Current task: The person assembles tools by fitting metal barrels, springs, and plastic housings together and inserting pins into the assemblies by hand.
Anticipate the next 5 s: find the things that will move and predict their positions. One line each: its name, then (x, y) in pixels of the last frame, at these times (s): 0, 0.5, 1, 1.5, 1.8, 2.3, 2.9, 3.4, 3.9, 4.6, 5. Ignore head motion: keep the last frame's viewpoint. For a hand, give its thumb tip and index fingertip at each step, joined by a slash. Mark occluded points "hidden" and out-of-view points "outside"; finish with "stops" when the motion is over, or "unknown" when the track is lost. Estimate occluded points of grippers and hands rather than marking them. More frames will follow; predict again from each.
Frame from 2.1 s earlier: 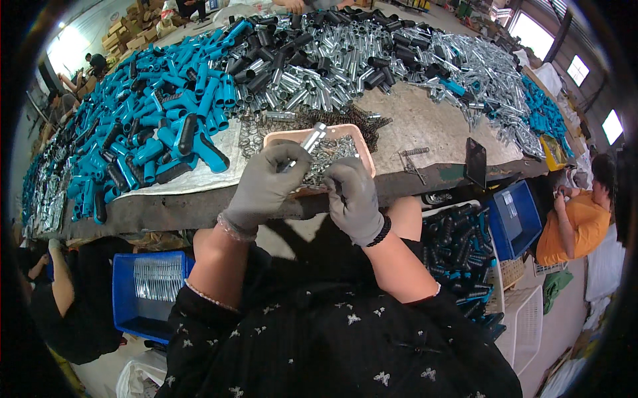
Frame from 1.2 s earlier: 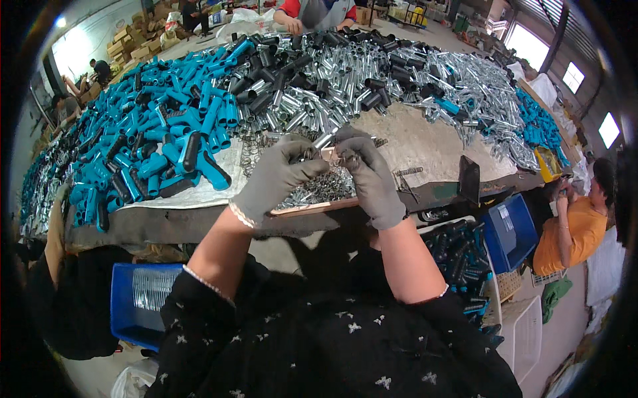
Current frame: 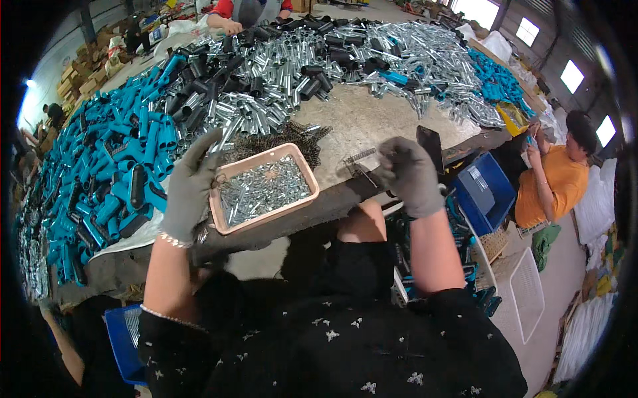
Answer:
silver metal barrel: hidden hidden hidden (264, 169) (271, 289) hidden hidden hidden (242, 301) (275, 275) (256, 297)
thin metal valve rod: hidden hidden hidden hidden hidden hidden hidden hidden (231, 333) (297, 289) (313, 260)
left hand: (215, 152)/(218, 139) (276, 201)/(266, 140) (275, 205)/(261, 129) (274, 194)/(260, 153) (266, 302)/(258, 296) (186, 312)/(177, 292) (165, 326)/(164, 326) (162, 330)/(160, 330) (231, 310)/(236, 311) (281, 300)/(279, 293) (252, 316)/(246, 299)
right hand: (393, 144)/(385, 144) (447, 218)/(455, 147) (442, 215)/(450, 143) (414, 185)/(415, 154) (311, 274)/(305, 262) (230, 304)/(216, 282) (275, 276)/(268, 267) (275, 284)/(267, 279) (249, 316)/(234, 305) (292, 299)/(290, 295) (319, 258)/(322, 253)

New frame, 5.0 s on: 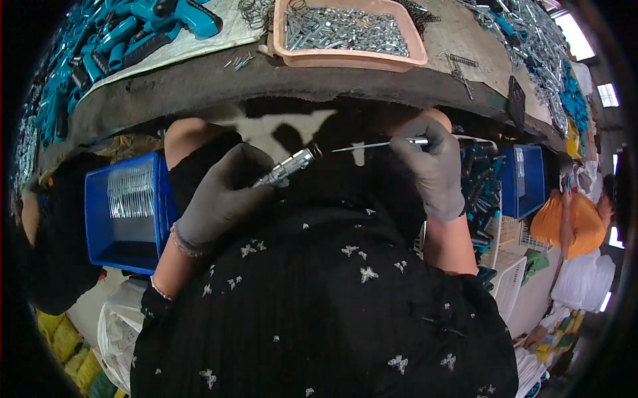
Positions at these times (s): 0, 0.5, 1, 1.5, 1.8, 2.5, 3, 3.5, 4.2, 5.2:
silver metal barrel: (289, 167) (297, 175) (296, 180) (270, 185) (226, 170) (209, 180) (221, 179) (232, 175) (256, 171) hidden
thin metal valve rod: (384, 144) (346, 152) (323, 166) (295, 166) (242, 146) (223, 153) (237, 154) (249, 153) (281, 149) hidden
teal plastic tube housing: hidden hidden hidden hidden hidden hidden outside outside (368, 127) (300, 179)
left hand: (274, 192)/(273, 166) (278, 195)/(274, 174) (277, 201)/(274, 182) (251, 208)/(248, 190) (212, 198)/(215, 183) (199, 204)/(203, 192) (208, 201)/(214, 190) (216, 199)/(220, 189) (226, 181)/(231, 176) (267, 172)/(273, 164)
right hand: (393, 144)/(397, 140) (332, 164)/(342, 154) (335, 151)/(330, 155) (302, 154)/(300, 156) (265, 69)/(260, 59) outside outside outside (393, 126)/(382, 109) (312, 165)/(309, 157)

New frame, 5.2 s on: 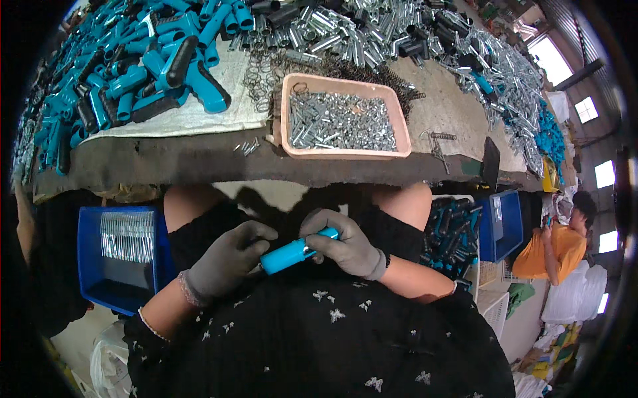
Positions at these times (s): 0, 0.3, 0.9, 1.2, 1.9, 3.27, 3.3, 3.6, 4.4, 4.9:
teal plastic tube housing: (297, 252) (291, 245) (274, 224) (281, 219) (274, 225) (289, 258) (290, 261) (282, 259) (267, 243) (292, 205)
left hand: (269, 246)/(272, 236) (286, 248)/(293, 247) (269, 231)/(276, 236) (274, 224)/(281, 226) (266, 227)/(273, 232) (283, 275)/(292, 258) (283, 280)/(292, 257) (270, 279)/(285, 256) (264, 277)/(273, 235) (281, 201)/(303, 192)
right hand: (308, 242)/(305, 233) (290, 237)/(288, 225) (305, 144)/(307, 118) (310, 139)/(313, 128) (317, 119)/(319, 112) (294, 265)/(295, 246) (293, 268)/(294, 245) (307, 250)/(297, 214) (377, 128)/(374, 117) (382, 121)/(382, 114)

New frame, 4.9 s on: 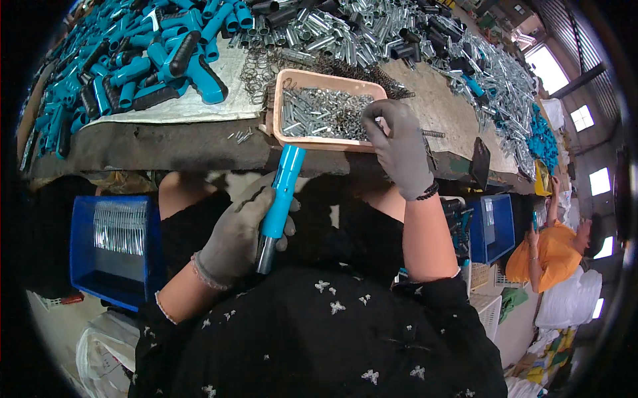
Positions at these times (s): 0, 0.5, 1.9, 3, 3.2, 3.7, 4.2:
silver metal barrel: (266, 255) (261, 263) (247, 259) (238, 273) (236, 273) hidden hidden
teal plastic tube housing: (282, 192) (277, 203) (248, 203) (245, 209) (246, 210) (247, 214) (206, 167)
left hand: (271, 186)/(293, 182) (265, 199)/(287, 188) (238, 198)/(262, 196) (219, 199)/(256, 207) (218, 198)/(258, 210) (220, 212)/(268, 223) (195, 169)/(227, 177)
right hand: (371, 117)/(372, 109) (312, 196)/(305, 190) (367, 119)/(370, 112) (275, 213)/(271, 205) (262, 223)/(265, 213) (257, 220)/(251, 208) (231, 242)/(242, 229)

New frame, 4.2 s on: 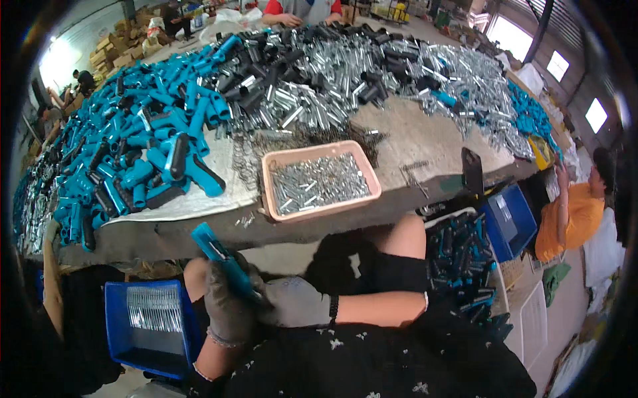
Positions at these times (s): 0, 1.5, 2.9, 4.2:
teal plastic tube housing: (221, 259) (308, 293) (301, 278) (218, 304)
black plastic sleeve: hidden (337, 270) (300, 278) (220, 296)
teal pistol-grip handle: (204, 176) (204, 176) (204, 176) (261, 229)
long coil spring: (415, 165) (415, 165) hidden (244, 258)
left hand: (213, 262)/(241, 263) (296, 309)/(300, 297) (304, 288)/(307, 277) (229, 311)/(218, 292)
right hand: (258, 314)/(266, 302) (358, 281)/(339, 251) (424, 159)/(425, 151) (244, 242)/(241, 214)

